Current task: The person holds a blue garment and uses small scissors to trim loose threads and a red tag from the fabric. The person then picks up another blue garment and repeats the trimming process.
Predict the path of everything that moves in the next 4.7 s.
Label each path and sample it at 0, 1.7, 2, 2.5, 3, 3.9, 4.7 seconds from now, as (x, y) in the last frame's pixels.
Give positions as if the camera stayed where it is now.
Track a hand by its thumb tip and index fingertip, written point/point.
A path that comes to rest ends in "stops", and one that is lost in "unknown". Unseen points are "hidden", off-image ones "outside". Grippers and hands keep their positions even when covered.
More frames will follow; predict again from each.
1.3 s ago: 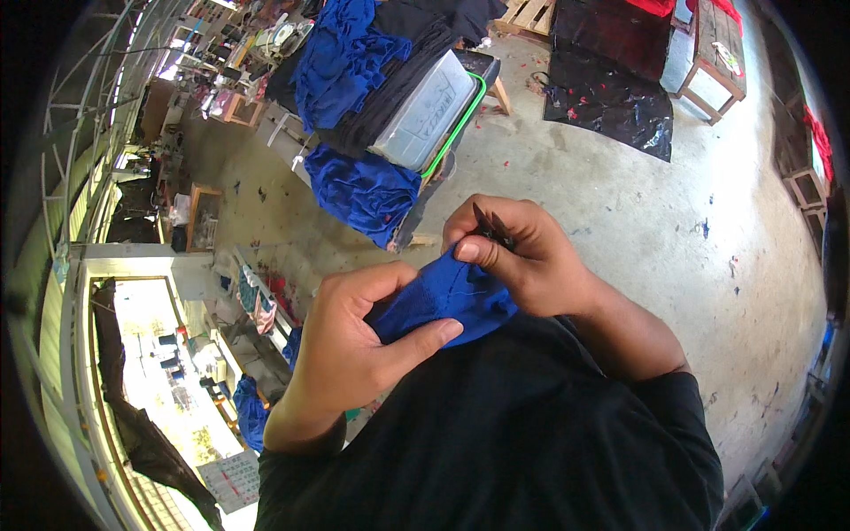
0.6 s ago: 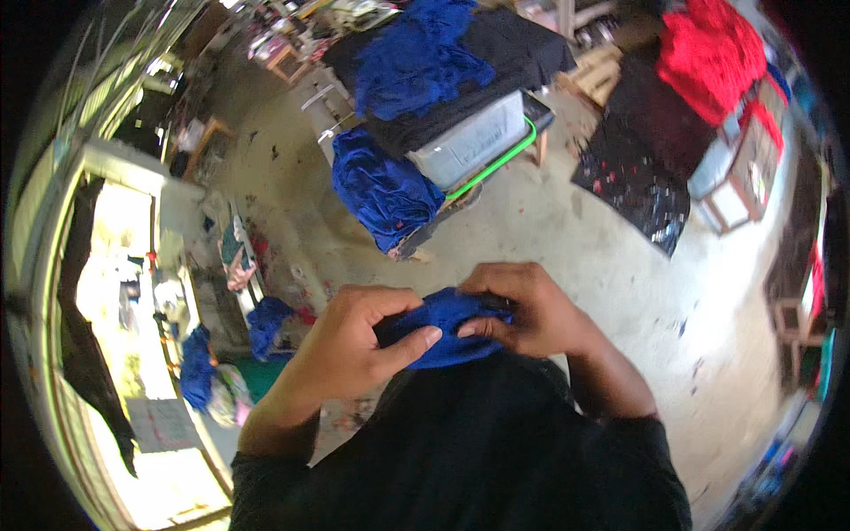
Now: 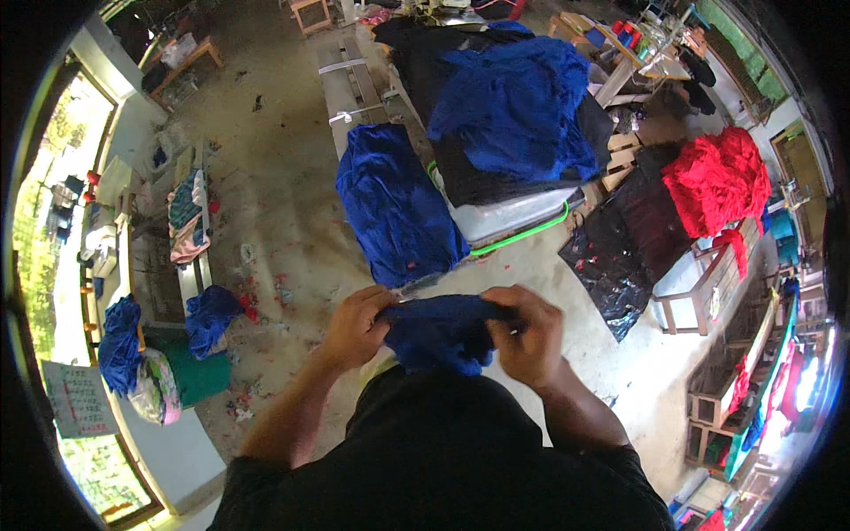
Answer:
blue T-shirt: (441, 332) (369, 178) (403, 177) stops
blue T-shirt with red tag: (511, 109) (511, 109) (511, 109) (511, 109) (516, 106) (502, 62) (569, 260)
small black thread snips: hidden hidden hidden (551, 249) (550, 129) (554, 66) (672, 246)
left hand: (391, 319)/(394, 304) (346, 230)/(346, 229) (243, 200)/(310, 209) (572, 324)/(599, 326) (596, 459)/(629, 404) (432, 187)/(432, 171) (509, 291)/(535, 264)
right hand: (489, 322)/(485, 299) (447, 236)/(439, 231) (455, 271)/(459, 277) (541, 242)/(537, 245) (539, 133)/(546, 122) (531, 63)/(532, 54) (608, 328)/(612, 318)

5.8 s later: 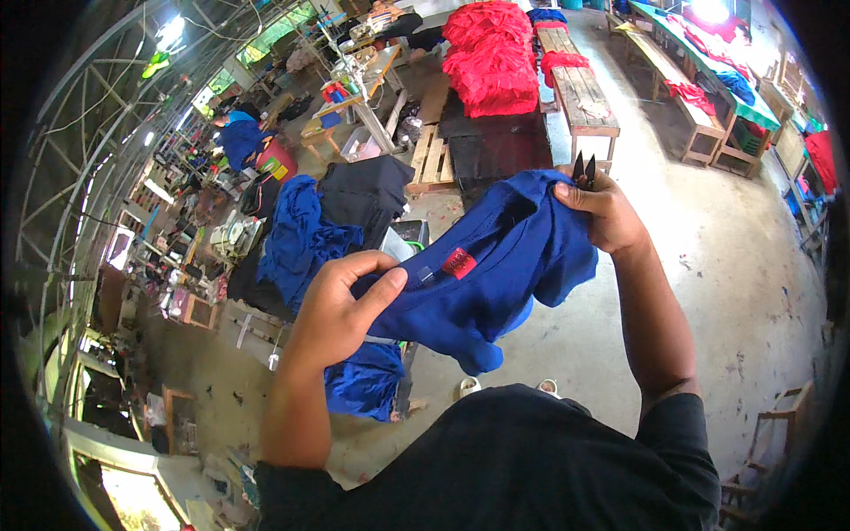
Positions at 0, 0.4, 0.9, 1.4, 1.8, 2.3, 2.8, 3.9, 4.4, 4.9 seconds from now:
blue T-shirt with red tag: (485, 265) (455, 298) (418, 343) (392, 354) (347, 360) (336, 354) (368, 324) (396, 259) (378, 302) (382, 302)
small black thread snips: (584, 174) (529, 233) (448, 306) hidden hidden hidden (394, 309) hidden (387, 257) (422, 252)
left hand: (400, 277)/(399, 279) (385, 274)/(394, 276) (391, 321)/(388, 325) (358, 350)/(367, 355) (326, 384)/(327, 388) (315, 374)/(320, 379) (333, 320)/(335, 315) (343, 229)/(377, 228) (339, 292)/(345, 282) (332, 291)/(339, 291)
right hand: (554, 187)/(542, 177) (492, 235)/(497, 220) (412, 317)/(415, 302) (392, 320)/(387, 317) (380, 321)/(384, 323) (390, 313)/(397, 313) (383, 324)/(382, 318) (358, 204)/(340, 209) (371, 277)/(364, 277) (399, 273)/(409, 280)

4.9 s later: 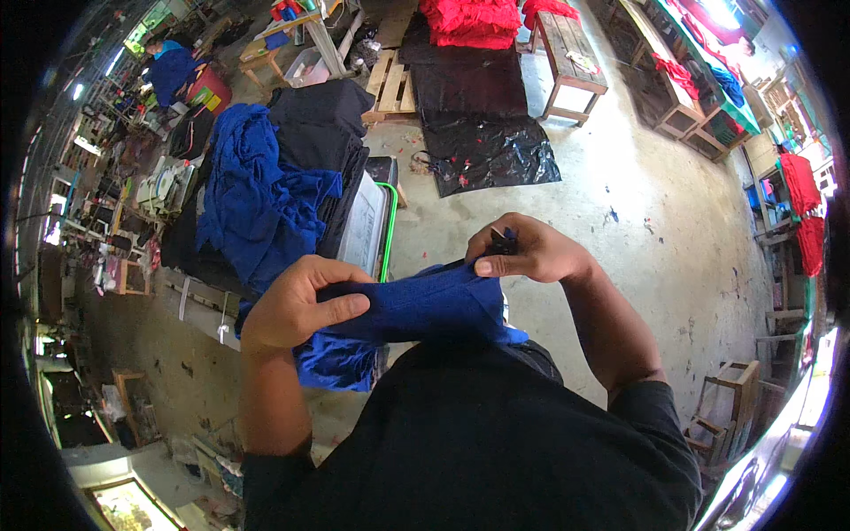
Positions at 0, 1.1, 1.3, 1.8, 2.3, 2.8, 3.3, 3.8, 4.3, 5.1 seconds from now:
blue T-shirt with red tag: (428, 305) (500, 247) (513, 235) (498, 220) (493, 224) (496, 234) (496, 230) (491, 235) (491, 234) (492, 250)
small black thread snips: (502, 242) (551, 201) (565, 191) (540, 249) (536, 257) (535, 262) (538, 259) (528, 256) (532, 262) (551, 222)
left hand: (368, 311)/(376, 306) (477, 262)/(434, 235) (484, 256)/(448, 230) (487, 233)/(460, 213) (483, 247)/(463, 228) (479, 256)/(457, 237) (486, 259)/(459, 240) (485, 272)/(465, 246) (475, 271)/(464, 244) (482, 275)/(461, 240)
right hand: (475, 275)/(474, 277) (536, 225)/(516, 241) (552, 215)/(534, 233) (556, 230)/(526, 276) (539, 220)/(502, 277) (544, 225)/(499, 288) (547, 218)/(502, 287) (529, 235)/(519, 284) (534, 231)/(505, 288) (551, 226)/(526, 239)

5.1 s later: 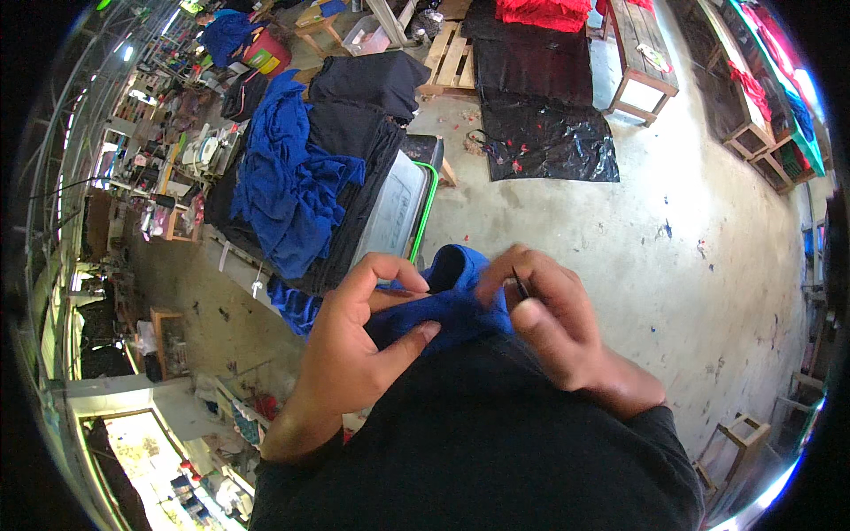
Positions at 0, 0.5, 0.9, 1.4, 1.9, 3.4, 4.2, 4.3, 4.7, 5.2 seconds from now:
small black thread snips: (521, 285) (516, 303) (474, 340) (481, 340) (470, 321) (464, 311) (475, 315) (479, 315) (497, 317) (518, 318)
left hand: (431, 326)/(414, 285) (427, 314)/(402, 275) (434, 313)/(417, 272) (445, 316)/(429, 273) (441, 321)/(430, 275) (431, 321)/(429, 270) (418, 325)/(409, 265) (422, 328)/(413, 267) stops
right hand: (512, 296)/(490, 298) (526, 320)/(480, 303) (491, 308)/(434, 352) (500, 309)/(440, 349) (485, 307)/(454, 350) (479, 292)/(464, 348) (476, 323)/(453, 335) (479, 321)/(456, 336) (482, 336)/(475, 339) (461, 322)/(477, 303)

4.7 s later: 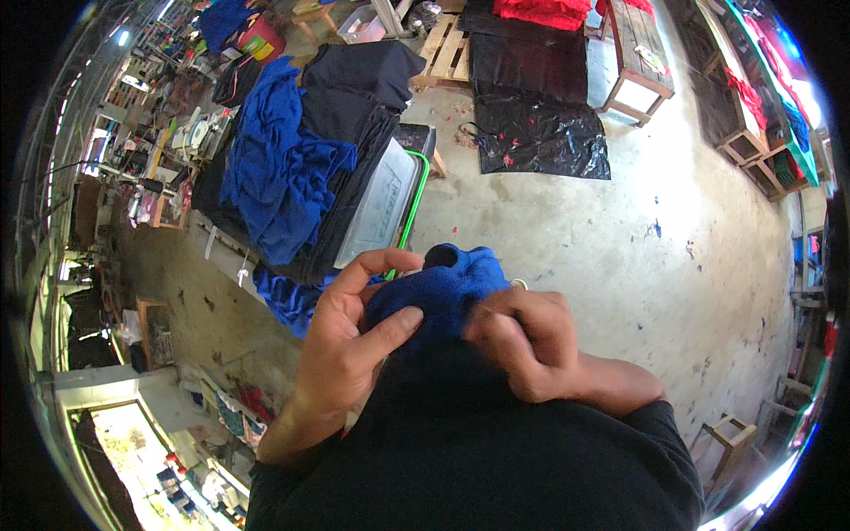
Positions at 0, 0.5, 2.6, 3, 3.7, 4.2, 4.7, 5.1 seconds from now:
blue T-shirt with red tag: (436, 292) (432, 296) (446, 285) (451, 286) (442, 310) (439, 329) (431, 327) (423, 321)
small black thread snips: (495, 303) (517, 305) (523, 285) (556, 226) (508, 330) (479, 366) (441, 364) (432, 365)
left hand: (419, 316)/(410, 254) (423, 317)/(411, 255) (446, 313)/(434, 263) (445, 316)/(425, 256) (431, 364)/(415, 349) (423, 386)/(406, 381) (384, 345)/(392, 366) (396, 344)/(401, 351)
right hand: (480, 323)/(472, 326) (457, 309)/(475, 288) (478, 289)/(494, 272) (516, 243)/(512, 185) (468, 350)/(487, 337) (470, 393)/(471, 379) (451, 367)/(453, 372) (438, 373)/(442, 370)

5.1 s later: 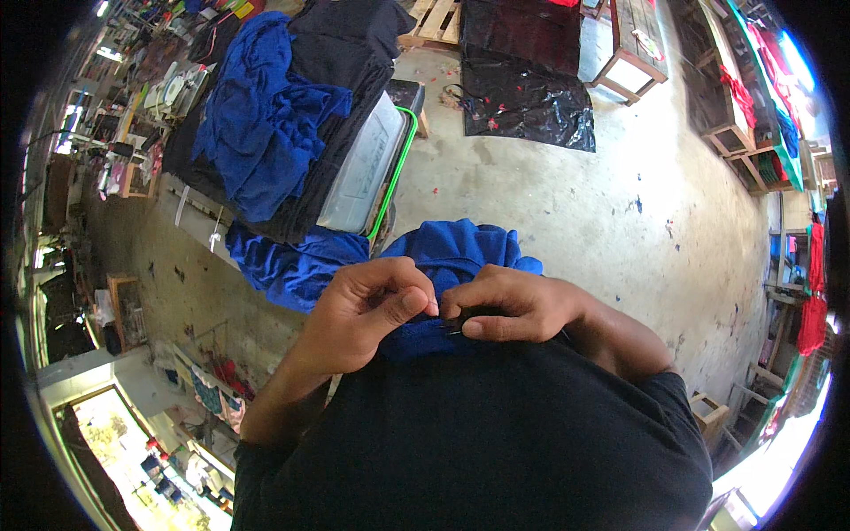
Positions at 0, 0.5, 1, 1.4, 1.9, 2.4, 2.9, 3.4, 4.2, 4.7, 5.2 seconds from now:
blue T-shirt with red tag: (452, 272) (430, 272) (480, 257) (512, 249) (528, 251) (560, 261) (564, 242) (584, 211) (541, 197) (547, 171) (537, 169)
small black thread snips: (458, 324) (482, 294) (559, 236) (570, 225) (603, 217) (659, 210) (638, 179) (677, 138) (618, 135) (562, 228) (555, 225)
left hand: (426, 299)/(428, 308) (270, 250)/(290, 259) (421, 259)/(393, 257) (449, 257)/(442, 251) (352, 177)/(367, 203) (335, 193)/(327, 204) (409, 199)/(407, 165) (500, 204)/(490, 190) (508, 221)/(491, 217) (532, 188)/(526, 196) (526, 192)/(515, 205)
right hand: (469, 332)/(466, 330) (462, 329)/(454, 303) (530, 264)/(523, 258) (549, 252)/(535, 246) (586, 246)/(573, 248) (659, 238)/(640, 244) (647, 207)/(625, 212) (674, 140)/(646, 140) (613, 128)/(594, 141) (578, 199)/(530, 246) (573, 190)/(504, 238)

